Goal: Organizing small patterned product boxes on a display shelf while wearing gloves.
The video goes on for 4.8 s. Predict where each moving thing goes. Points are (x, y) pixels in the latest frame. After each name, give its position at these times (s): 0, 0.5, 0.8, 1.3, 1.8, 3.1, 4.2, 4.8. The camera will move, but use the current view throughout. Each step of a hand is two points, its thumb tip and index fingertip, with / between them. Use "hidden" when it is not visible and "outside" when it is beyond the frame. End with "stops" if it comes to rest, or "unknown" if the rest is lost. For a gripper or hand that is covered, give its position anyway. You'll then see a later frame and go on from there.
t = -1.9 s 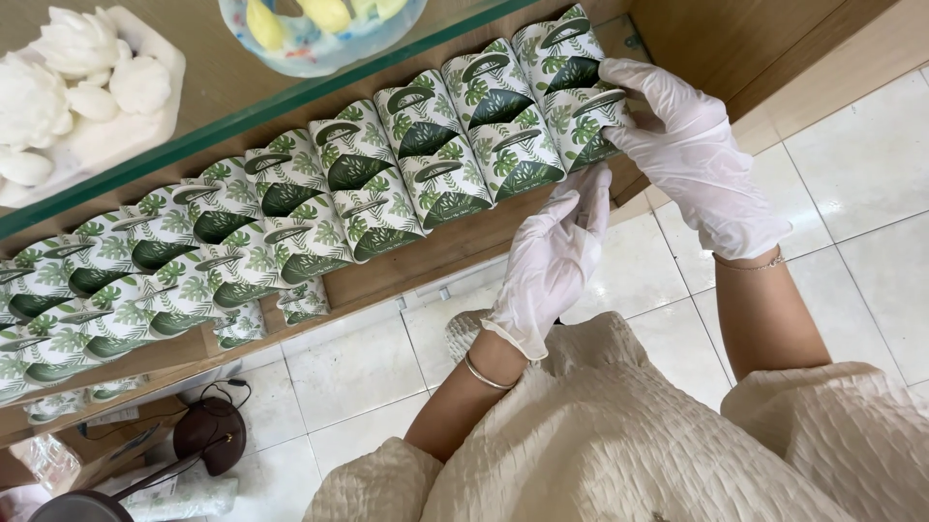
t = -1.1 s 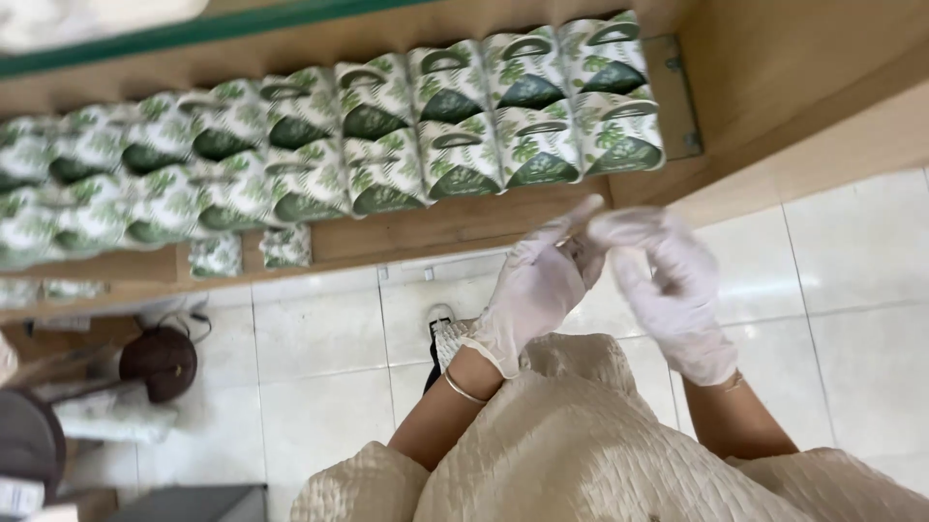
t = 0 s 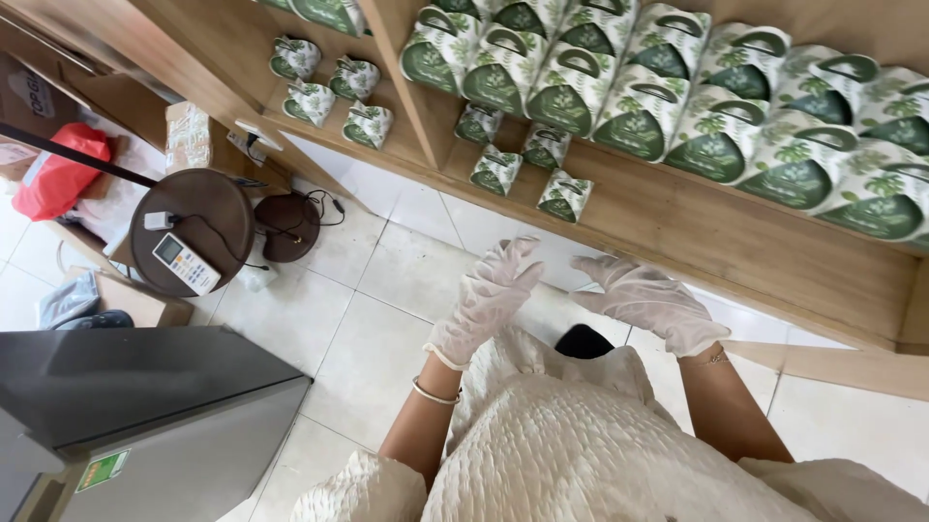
small green and white leaf-patterned box: (495, 170) (517, 184) (516, 175) (566, 180) (600, 198) (597, 180) (602, 191) (545, 146)
left hand: (539, 269)/(534, 243) (511, 198)/(505, 165) (510, 167)/(517, 149) (554, 165)/(551, 159) (594, 176)/(594, 178) (565, 223)/(572, 196) (563, 233)/(573, 199) (502, 212)/(517, 209)
right hand: (578, 295)/(579, 256) (576, 256)/(581, 221) (582, 250)/(588, 218) (596, 216)/(609, 191) (622, 219)/(614, 191) (648, 218)/(637, 199) (610, 226)/(616, 200) (542, 185)/(556, 152)

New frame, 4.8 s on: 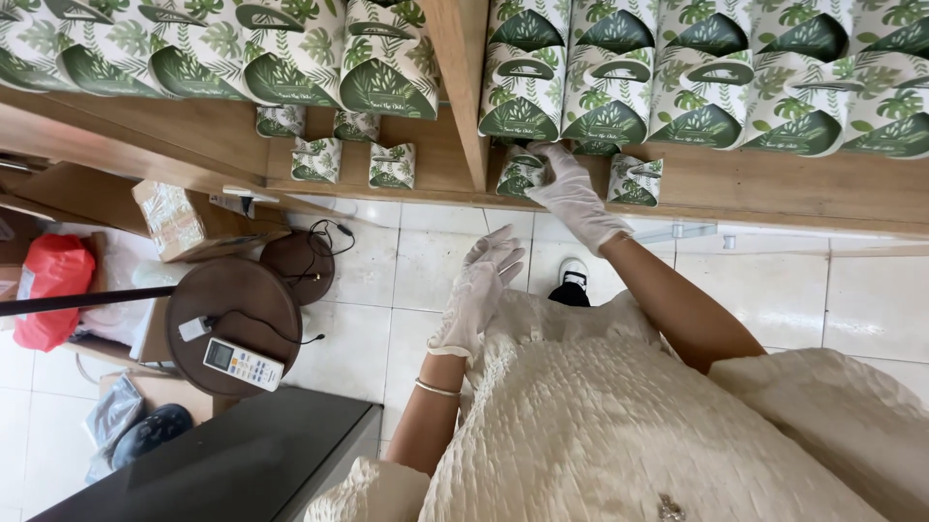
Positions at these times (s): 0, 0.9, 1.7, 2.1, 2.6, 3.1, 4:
small green and white leaf-patterned box: (595, 148) hidden (582, 159) (617, 197) (622, 211) (608, 197) (615, 209)
left hand: (497, 242)/(511, 231) (506, 254)/(515, 242) (543, 260)/(518, 206) (596, 254)/(565, 155) (579, 214)/(569, 179) (546, 189)/(552, 172) (563, 223)/(573, 182)
right hand: (528, 191)/(531, 151) (578, 172)/(590, 159) (598, 152)/(611, 155) (629, 165)/(631, 161) (647, 173)/(639, 172) (623, 209)/(627, 171) (620, 224)/(629, 182)

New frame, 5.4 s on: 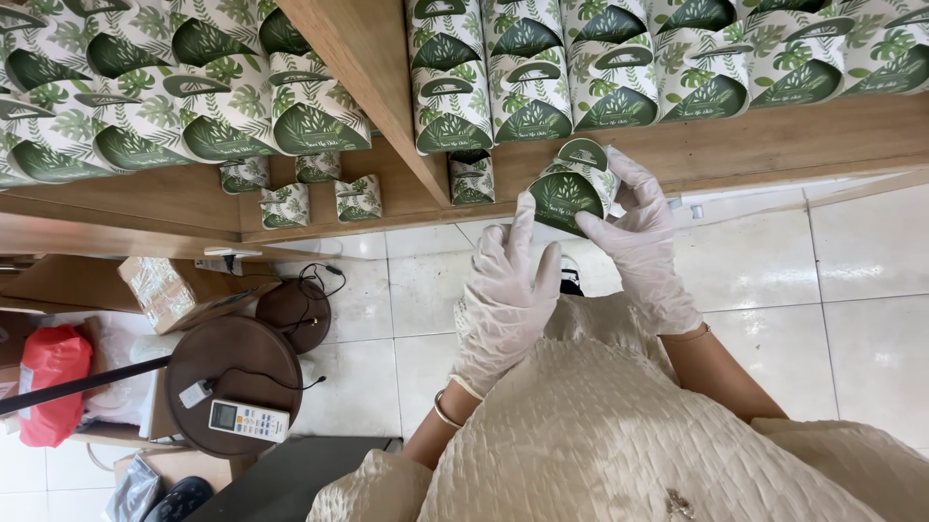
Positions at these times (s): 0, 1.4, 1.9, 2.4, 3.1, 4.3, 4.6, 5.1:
small green and white leaf-patterned box: (572, 190) (578, 191) (580, 194) (585, 190) (573, 194) (529, 200) (551, 217) (556, 223)
left hand: (555, 255)/(522, 198) (552, 239)/(530, 196) (525, 209)/(522, 182) (544, 229)/(535, 193) (593, 263)/(522, 169) (473, 201)/(525, 189) (501, 207)/(556, 199) (506, 210)/(560, 203)
right hand: (578, 220)/(608, 159) (568, 236)/(615, 172) (581, 233)/(617, 170) (583, 235)/(619, 167) (607, 211)/(605, 161) (584, 222)/(584, 175) (558, 252)/(567, 161) (564, 251)/(564, 184)

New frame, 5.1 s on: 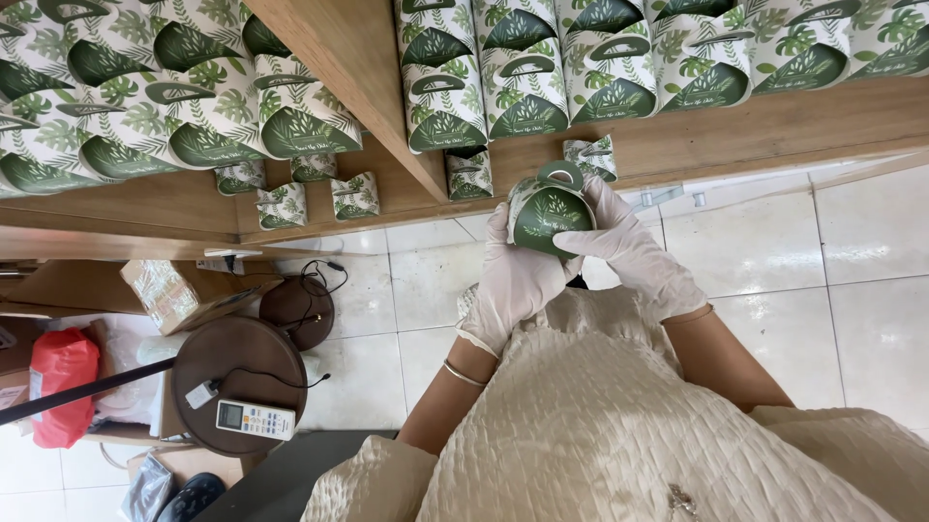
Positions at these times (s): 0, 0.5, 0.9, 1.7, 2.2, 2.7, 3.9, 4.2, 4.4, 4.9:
small green and white leaf-patterned box: (550, 213) (518, 154) (496, 146) (483, 145) (496, 145) stops
small green and white leaf-patterned box: (589, 158) (589, 158) (589, 158) (589, 158) (589, 158) (538, 145) (461, 216) (485, 208) (504, 195) (502, 211)
left hand: (501, 202)/(555, 194) (484, 221)/(515, 229) (423, 264)/(448, 254) (416, 268)/(436, 253) (451, 230)/(474, 219) (493, 224)/(481, 190) (502, 229)/(488, 178) (494, 219)/(485, 177) (497, 228)/(473, 181) (487, 223)/(486, 207)
right hand: (560, 243)/(559, 174) (536, 172)/(551, 154) (504, 138)/(509, 119) (498, 133)/(493, 113) (566, 190)/(587, 107) (570, 171)/(577, 138) (558, 230)/(540, 172) (554, 227)/(549, 169) (540, 227)/(572, 153) (551, 227)/(565, 163)

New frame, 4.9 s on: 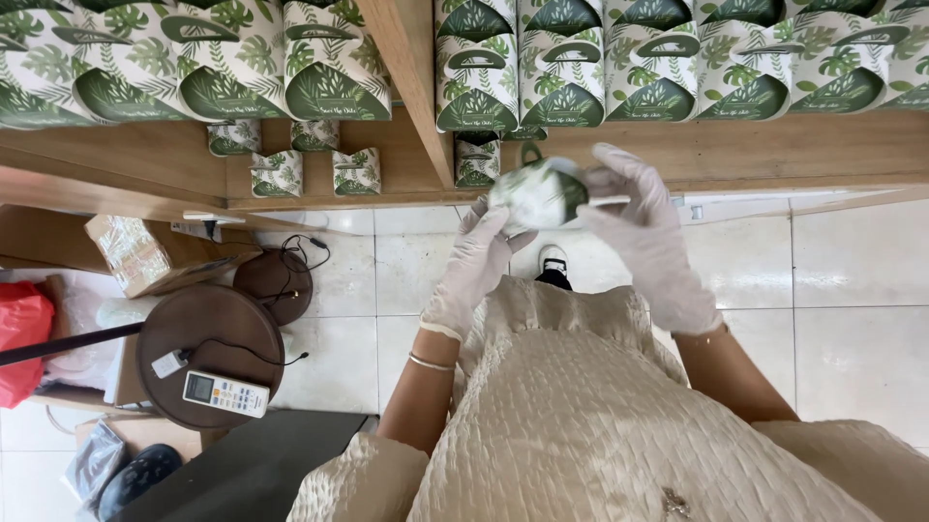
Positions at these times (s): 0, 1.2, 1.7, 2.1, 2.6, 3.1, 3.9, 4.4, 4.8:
small green and white leaf-patterned box: (539, 193) (515, 183) (512, 177) (538, 150) stops
small green and white leaf-patterned box: (357, 171) (357, 171) (357, 171) (357, 171) (377, 166) (409, 225) (648, 180) (603, 127) (599, 124)
left hand: (502, 210)/(502, 193) (409, 294)/(433, 280) (397, 305)/(412, 288) (362, 219)/(340, 192) (373, 161)/(370, 148) (398, 198)/(394, 192) (590, 213)/(605, 180) (507, 252)/(496, 230) (502, 268)/(488, 250)
right hand: (574, 219)/(595, 154) (521, 213)/(523, 155) (519, 205)/(521, 150) (536, 208)/(552, 128) (572, 211)/(579, 165) (502, 238)/(498, 195) (643, 212)/(656, 149) (611, 140)/(618, 116) (580, 126)/(589, 109)

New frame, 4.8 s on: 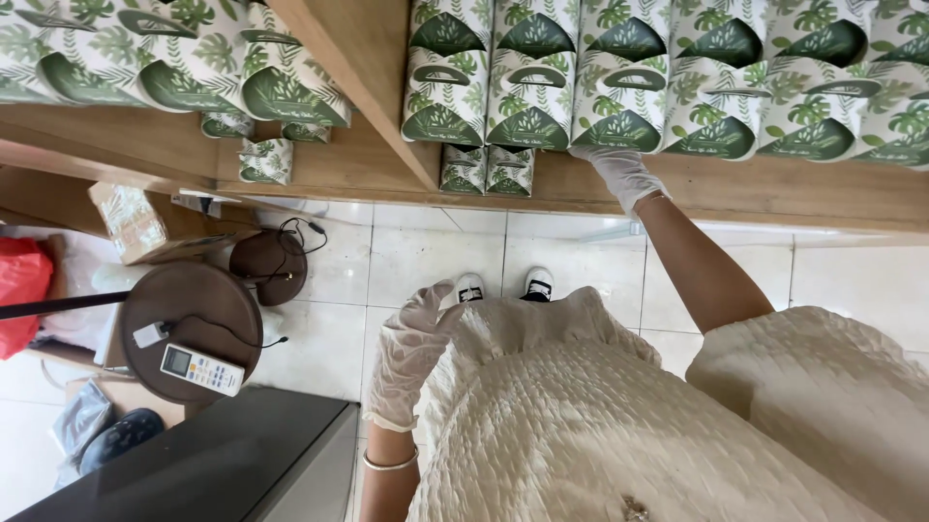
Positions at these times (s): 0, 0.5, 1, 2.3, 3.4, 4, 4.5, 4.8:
small green and white leaf-patterned box: (266, 161) (266, 161) (266, 161) (543, 280) (572, 170) (590, 150) stops
left hand: (458, 307)/(445, 286) (435, 330)/(421, 308) (279, 201)/(258, 175) (503, 259)/(532, 238) (462, 293)/(459, 273) (414, 264)/(403, 245) (333, 98)/(314, 99) (345, 70)/(329, 49)
right hand: (569, 147)/(582, 128) (575, 151)/(580, 124) (630, 202)/(643, 164) (532, 302)/(531, 245) (565, 195)/(583, 142) (577, 187)/(611, 125) (641, 216)/(676, 168) (643, 229)/(671, 185)

